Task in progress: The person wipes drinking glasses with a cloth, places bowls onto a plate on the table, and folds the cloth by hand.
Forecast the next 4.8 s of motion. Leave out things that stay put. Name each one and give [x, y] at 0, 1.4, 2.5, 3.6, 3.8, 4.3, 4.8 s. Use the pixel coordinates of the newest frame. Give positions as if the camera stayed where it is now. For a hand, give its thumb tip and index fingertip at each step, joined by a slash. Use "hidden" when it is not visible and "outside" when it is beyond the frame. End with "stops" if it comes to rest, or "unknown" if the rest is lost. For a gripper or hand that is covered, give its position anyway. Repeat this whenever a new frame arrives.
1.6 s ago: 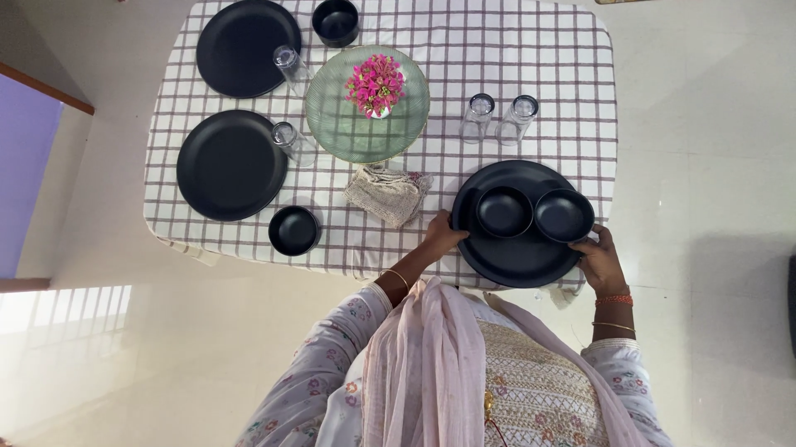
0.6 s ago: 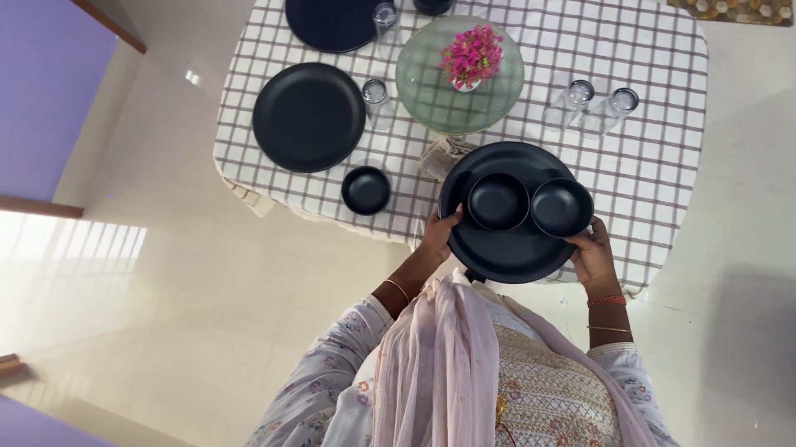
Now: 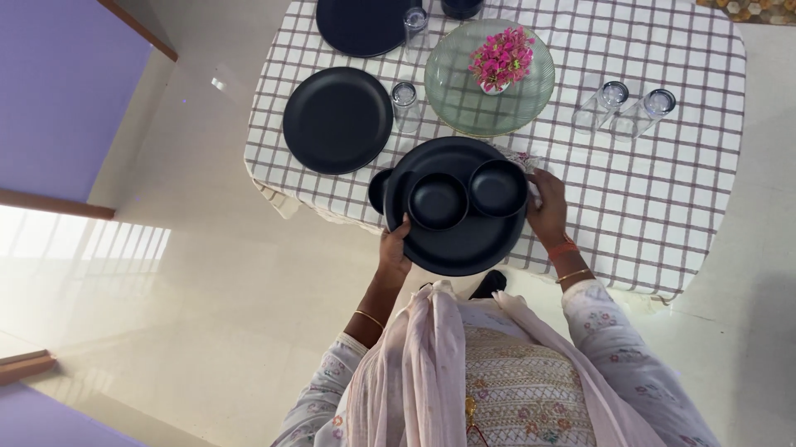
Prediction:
black plate with two black bowls: [454, 206] [484, 208] [529, 200] [509, 196] [508, 196] [523, 200] [523, 200]
beige woven cloth with red stripe: [527, 171] [569, 232] [649, 185] [618, 241] [614, 240] [614, 235] [626, 205]
left hand: [408, 217]/[410, 211] [437, 223]/[442, 203] [501, 208]/[500, 200] [484, 212]/[459, 218] [477, 210]/[449, 213] [644, 290]/[640, 265] [686, 251]/[665, 217]
right hand: [527, 192]/[529, 173] [531, 229]/[553, 210] [645, 211]/[655, 180] [607, 274]/[616, 243] [612, 279]/[617, 254] [625, 287]/[633, 258] [677, 257]/[673, 225]

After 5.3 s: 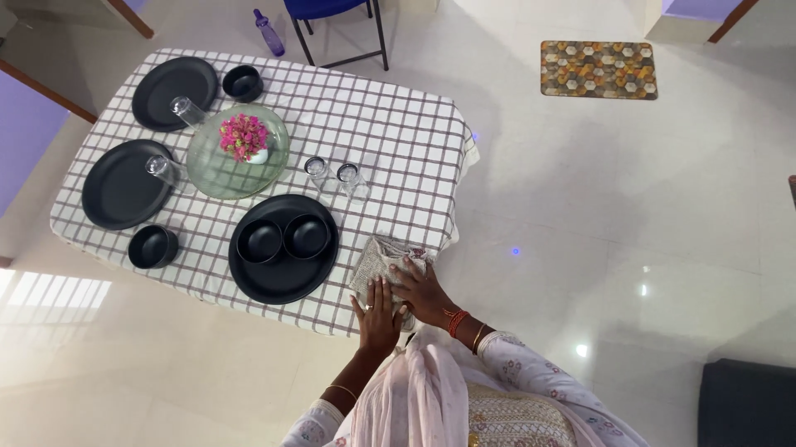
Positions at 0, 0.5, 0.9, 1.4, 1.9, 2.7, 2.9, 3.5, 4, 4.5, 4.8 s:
beige woven cloth with red stripe: [388, 267] [392, 258] [384, 231] [404, 202] [414, 142] [399, 149] [395, 168] [428, 155] [440, 127] [447, 117] [437, 113]
left hand: [405, 308]/[384, 281] [413, 291]/[385, 269] [415, 257]/[384, 242] [435, 223]/[405, 212] [442, 161]/[416, 149] [427, 166]/[403, 156] [424, 185]/[400, 177] [460, 165]/[433, 162] [467, 134]/[441, 136] [474, 123]/[449, 124] [466, 116]/[442, 119]
right hand: [404, 304]/[392, 287] [414, 294]/[396, 274] [409, 257]/[395, 244] [433, 225]/[416, 212] [446, 160]/[426, 148] [429, 168]/[410, 157] [426, 187]/[404, 176] [462, 162]/[443, 159] [473, 128]/[455, 126] [481, 119]/[462, 117] [470, 117]/[449, 113]

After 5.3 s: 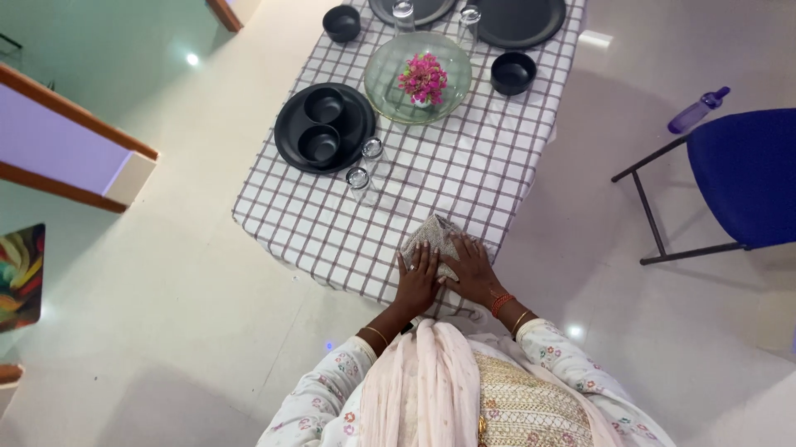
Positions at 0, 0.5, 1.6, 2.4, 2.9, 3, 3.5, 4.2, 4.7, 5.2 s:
beige woven cloth with red stripe: [437, 245] [460, 272] [519, 260] [425, 245] [431, 212] [430, 195] [443, 145] [484, 147] [463, 208] [424, 248]
left hand: [443, 279]/[434, 251] [466, 308]/[467, 281] [519, 257]/[523, 262] [402, 257]/[389, 252] [437, 260]/[411, 243] [440, 255]/[415, 236] [444, 245]/[429, 225] [445, 233]/[431, 215] [439, 232]/[424, 221] [397, 239]/[401, 244]
right hand: [441, 281]/[442, 256] [483, 299]/[476, 283] [537, 260]/[535, 237] [434, 250]/[425, 223] [426, 241]/[409, 223] [423, 223]/[407, 204] [430, 166]/[422, 145] [472, 165]/[470, 142] [455, 231]/[441, 212] [426, 251]/[415, 234]

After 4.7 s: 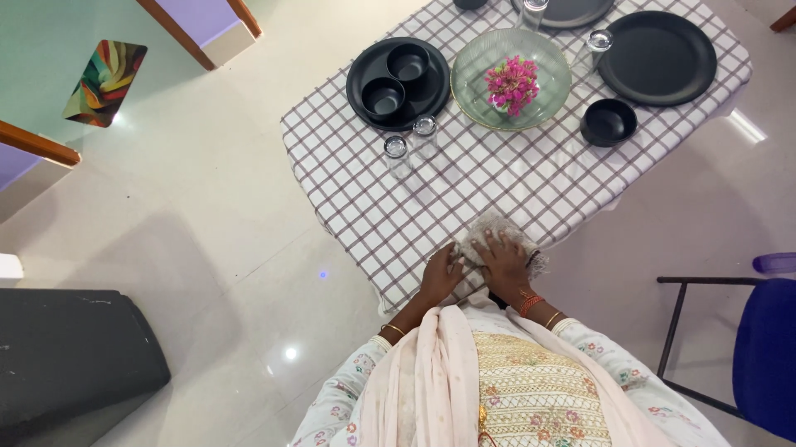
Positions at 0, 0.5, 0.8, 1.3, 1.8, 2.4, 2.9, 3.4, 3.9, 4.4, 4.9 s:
beige woven cloth with red stripe: [500, 246] [440, 272] [441, 270] [447, 258] [436, 254] [461, 252] [446, 249] [439, 272] [480, 249] [532, 224] [536, 242]
left hand: [463, 261]/[453, 243] [415, 251]/[420, 257] [424, 246]/[428, 248] [416, 227]/[436, 230] [425, 244]/[432, 234] [419, 234]/[424, 228] [438, 269]/[421, 238] [444, 316]/[425, 283] [479, 292]/[465, 262] [531, 267]/[517, 233] [521, 280]/[520, 249]
right hand: [482, 266]/[474, 241] [437, 278]/[434, 255] [434, 261]/[437, 250] [465, 231]/[458, 230] [444, 240]/[440, 240] [479, 232]/[491, 212] [464, 245]/[467, 221] [444, 312]/[431, 276] [482, 288]/[475, 249] [531, 259]/[530, 222] [531, 276]/[536, 244]

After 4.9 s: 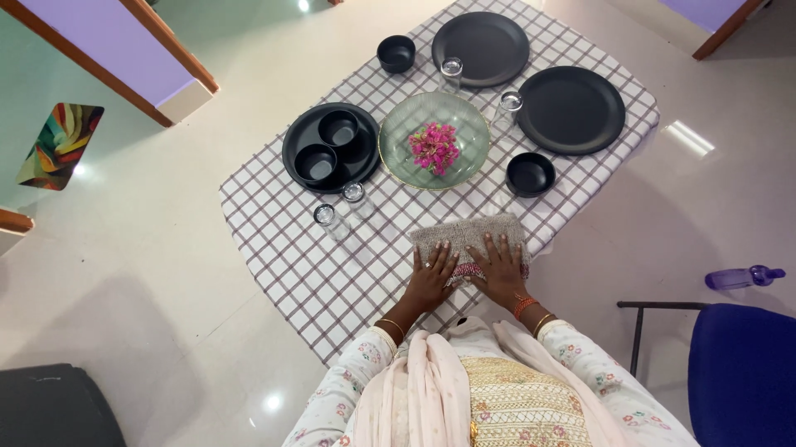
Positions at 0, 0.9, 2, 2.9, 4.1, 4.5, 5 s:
beige woven cloth with red stripe: [469, 246] [354, 287] [409, 298] [456, 219] [422, 299] [458, 273] [487, 245]
left hand: [459, 282]/[456, 253] [356, 327]/[340, 298] [418, 338]/[403, 307] [463, 258]/[449, 228] [417, 344]/[418, 320] [454, 318]/[455, 287] [485, 292]/[480, 258]
right hand: [467, 278]/[469, 248] [365, 314]/[345, 289] [432, 322]/[412, 302] [474, 241]/[461, 219] [444, 330]/[429, 314] [482, 297]/[469, 281] [491, 263]/[501, 231]

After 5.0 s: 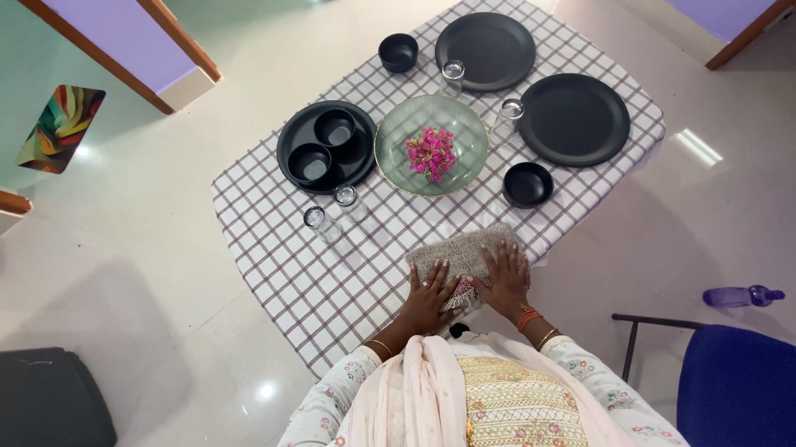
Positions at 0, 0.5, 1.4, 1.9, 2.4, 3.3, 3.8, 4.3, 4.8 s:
beige woven cloth with red stripe: [466, 261] [423, 216] [336, 263] [335, 316] [347, 357] [390, 326] [332, 340] [357, 293] [389, 237]
left hand: [460, 310]/[458, 274] [418, 261]/[417, 231] [333, 308]/[328, 278] [335, 363]/[326, 329] [344, 405]/[344, 378] [379, 379]/[386, 347] [335, 396]/[335, 363] [362, 340]/[359, 307] [395, 277]/[390, 247]
right hand: [470, 280]/[483, 247] [424, 231]/[432, 196] [349, 288]/[342, 255] [350, 340]/[340, 308] [366, 389]/[350, 366] [404, 356]/[392, 331] [356, 371]/[336, 348] [380, 311]/[363, 293] [409, 253]/[395, 232]

